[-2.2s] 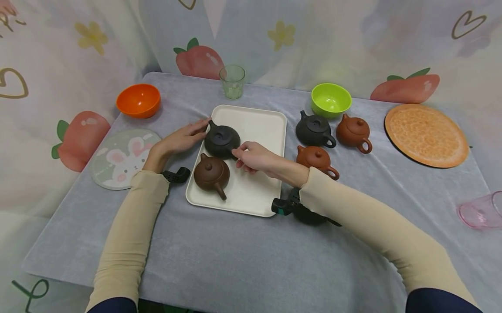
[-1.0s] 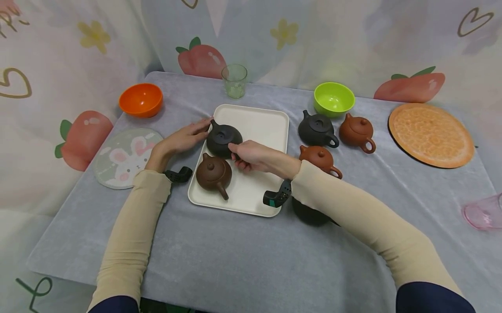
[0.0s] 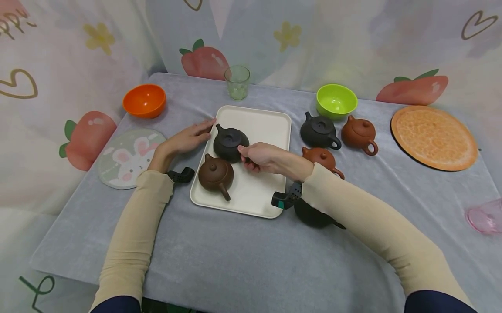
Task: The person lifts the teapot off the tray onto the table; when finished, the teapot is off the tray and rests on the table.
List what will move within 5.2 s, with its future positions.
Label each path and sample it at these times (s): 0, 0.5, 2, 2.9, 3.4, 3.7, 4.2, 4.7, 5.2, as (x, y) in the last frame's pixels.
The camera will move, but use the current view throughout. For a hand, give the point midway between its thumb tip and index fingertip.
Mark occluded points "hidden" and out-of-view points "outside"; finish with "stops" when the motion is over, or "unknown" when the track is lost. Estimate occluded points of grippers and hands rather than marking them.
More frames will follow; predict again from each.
black clay teapot: (231, 144) (237, 146) (252, 153) (254, 160) (254, 168) (255, 171) (256, 178) (258, 184) (258, 192)
right hand: (241, 154) (249, 156) (266, 165) (272, 174) (274, 182) (275, 186) (276, 193) (279, 201) (280, 209)

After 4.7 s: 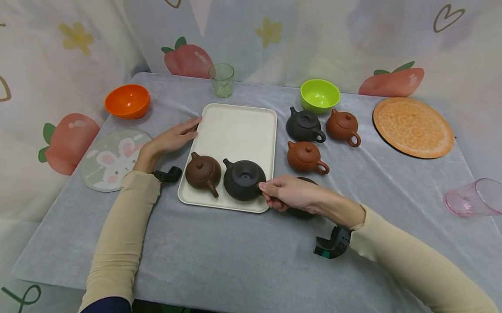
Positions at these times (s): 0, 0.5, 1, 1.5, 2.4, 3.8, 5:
black clay teapot: (244, 180) (244, 187) (244, 197) (248, 205) (256, 220) (283, 236) (310, 249)
right hand: (265, 196) (267, 204) (268, 214) (273, 225) (285, 241) (315, 262) (346, 279)

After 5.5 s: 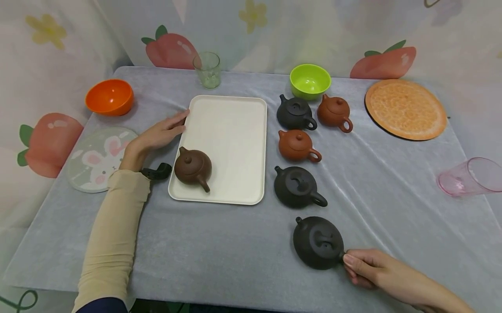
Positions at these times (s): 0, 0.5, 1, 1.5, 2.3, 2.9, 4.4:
black clay teapot: (318, 243) (332, 237) (344, 232) (357, 227) (360, 207) (361, 193) (352, 166)

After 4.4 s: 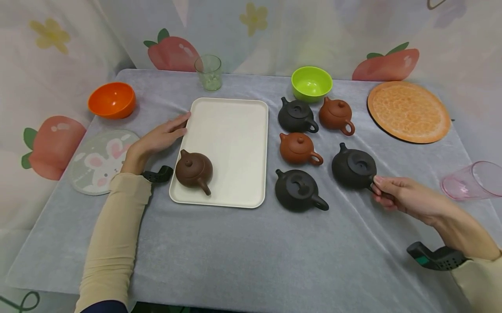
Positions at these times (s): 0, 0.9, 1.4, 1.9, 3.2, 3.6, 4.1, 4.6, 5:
black clay teapot: (354, 169) (347, 158) (343, 154) (339, 151) stops
right hand: (379, 190) (368, 175) (363, 171) (359, 168) (369, 177) (362, 198) (350, 216) (336, 231) (321, 241)

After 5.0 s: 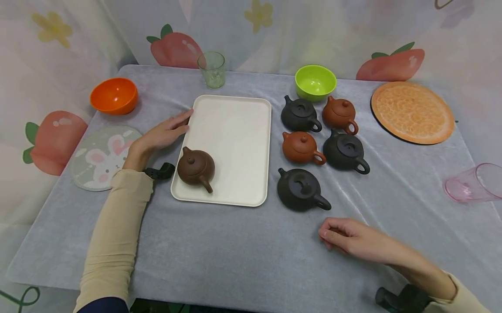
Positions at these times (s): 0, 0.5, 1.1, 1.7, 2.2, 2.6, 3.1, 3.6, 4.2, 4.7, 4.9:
right hand: (324, 241) (299, 244) (274, 235) (250, 212) (233, 204) (221, 193) (206, 189) (204, 188) (208, 188) (211, 189) (212, 190)

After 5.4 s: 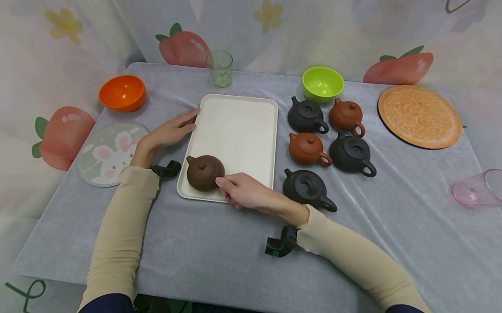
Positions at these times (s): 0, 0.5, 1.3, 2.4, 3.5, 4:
dark brown clay teapot: (206, 173) (211, 179) (222, 187) (236, 203) (260, 220) (274, 228)
right hand: (222, 192) (229, 199) (242, 209) (259, 226) (286, 245) (300, 252)

